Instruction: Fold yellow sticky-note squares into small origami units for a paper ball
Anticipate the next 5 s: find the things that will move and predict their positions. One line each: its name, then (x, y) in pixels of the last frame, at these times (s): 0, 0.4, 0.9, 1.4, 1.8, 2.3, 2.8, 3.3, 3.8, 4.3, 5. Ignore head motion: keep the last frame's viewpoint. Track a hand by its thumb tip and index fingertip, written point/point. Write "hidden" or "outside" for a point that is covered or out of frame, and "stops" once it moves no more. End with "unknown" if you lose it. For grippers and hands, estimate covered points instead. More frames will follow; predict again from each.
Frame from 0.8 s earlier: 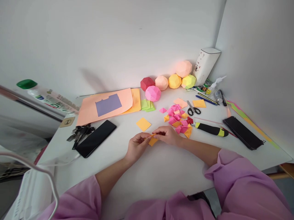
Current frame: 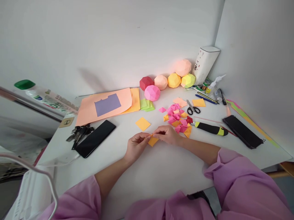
left hand: (150, 137)/(150, 137) (150, 137)/(150, 137) (152, 138)/(148, 144) (151, 138)/(150, 142) (150, 138)/(148, 143) (149, 136)/(147, 144) (150, 135)/(149, 135) (150, 135)/(148, 134) (152, 137)/(151, 134) stops
right hand: (153, 136)/(153, 136) (153, 136)/(153, 136) (155, 137)/(157, 139) (154, 140)/(155, 140) (153, 139)/(158, 140) (154, 135)/(157, 136) (155, 134)/(152, 129) (154, 134)/(152, 130) (154, 136)/(152, 134) stops

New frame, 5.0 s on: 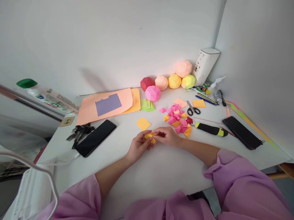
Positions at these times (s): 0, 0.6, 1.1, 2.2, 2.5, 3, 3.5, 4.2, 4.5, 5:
left hand: (152, 137)/(152, 132) (152, 137)/(150, 135) (151, 136)/(149, 136) (152, 139)/(156, 135) (152, 139)/(156, 136) (152, 139)/(156, 137) (151, 139)/(155, 137) (151, 139)/(155, 137) (152, 138)/(154, 139) (152, 139)/(150, 143)
right hand: (154, 137)/(152, 135) (154, 139)/(151, 137) (153, 140)/(153, 135) (155, 138)/(154, 138) (155, 138)/(155, 139) (154, 137)/(155, 138) (153, 137)/(155, 137) (153, 137)/(153, 137) (154, 138)/(154, 139) (154, 139)/(156, 140)

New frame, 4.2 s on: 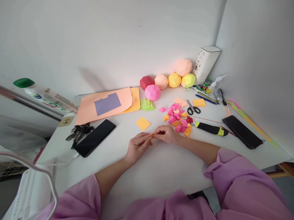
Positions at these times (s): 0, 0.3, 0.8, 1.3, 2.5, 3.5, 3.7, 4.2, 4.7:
left hand: (151, 139)/(155, 136) (151, 138)/(153, 139) (151, 139)/(149, 142) (144, 133)/(147, 143) (146, 133)/(147, 141) (146, 133)/(147, 141) (146, 133)/(147, 141) (147, 134)/(147, 141) (150, 135)/(149, 141)
right hand: (153, 136)/(153, 137) (153, 138)/(154, 139) (153, 139)/(156, 140) (157, 135)/(158, 137) (153, 143)/(154, 140) (152, 142)/(154, 139) (153, 141)/(154, 141) (156, 138)/(156, 138) (154, 138)/(155, 137)

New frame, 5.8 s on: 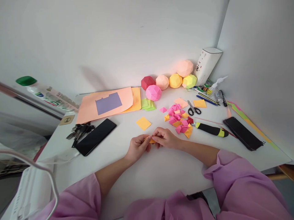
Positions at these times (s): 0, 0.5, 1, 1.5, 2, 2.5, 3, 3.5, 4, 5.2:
left hand: (151, 137)/(153, 141) (150, 136)/(153, 141) (145, 133)/(150, 135) (147, 132)/(147, 139) (151, 135)/(150, 141) (151, 136)/(153, 138) (151, 137)/(154, 136) (153, 140)/(157, 138) (153, 139)/(152, 142) (151, 135)/(150, 139)
right hand: (153, 138)/(154, 138) (152, 139)/(154, 138) (152, 138)/(154, 140) (157, 139)/(157, 141) (153, 142)/(150, 144) (154, 139)/(153, 141) (155, 138)/(153, 141) (153, 136)/(155, 136) (153, 138)/(155, 139) (154, 139)/(153, 138)

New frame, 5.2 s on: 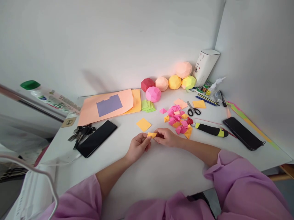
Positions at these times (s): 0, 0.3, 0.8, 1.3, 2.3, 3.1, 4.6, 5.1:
left hand: (151, 136)/(150, 140) (152, 138)/(150, 142) (151, 136)/(152, 142) (149, 135)/(152, 135) stops

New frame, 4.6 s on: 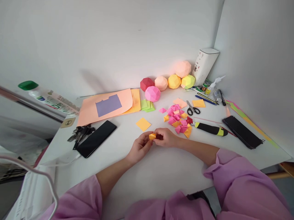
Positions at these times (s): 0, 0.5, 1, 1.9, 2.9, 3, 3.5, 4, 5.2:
left hand: (153, 140)/(154, 133) (151, 140)/(153, 134) (152, 141)/(153, 134) (150, 139)/(150, 142) (152, 137)/(153, 141) (152, 137)/(153, 141) (154, 140)/(154, 141) (152, 138)/(152, 141) (152, 142)/(151, 146)

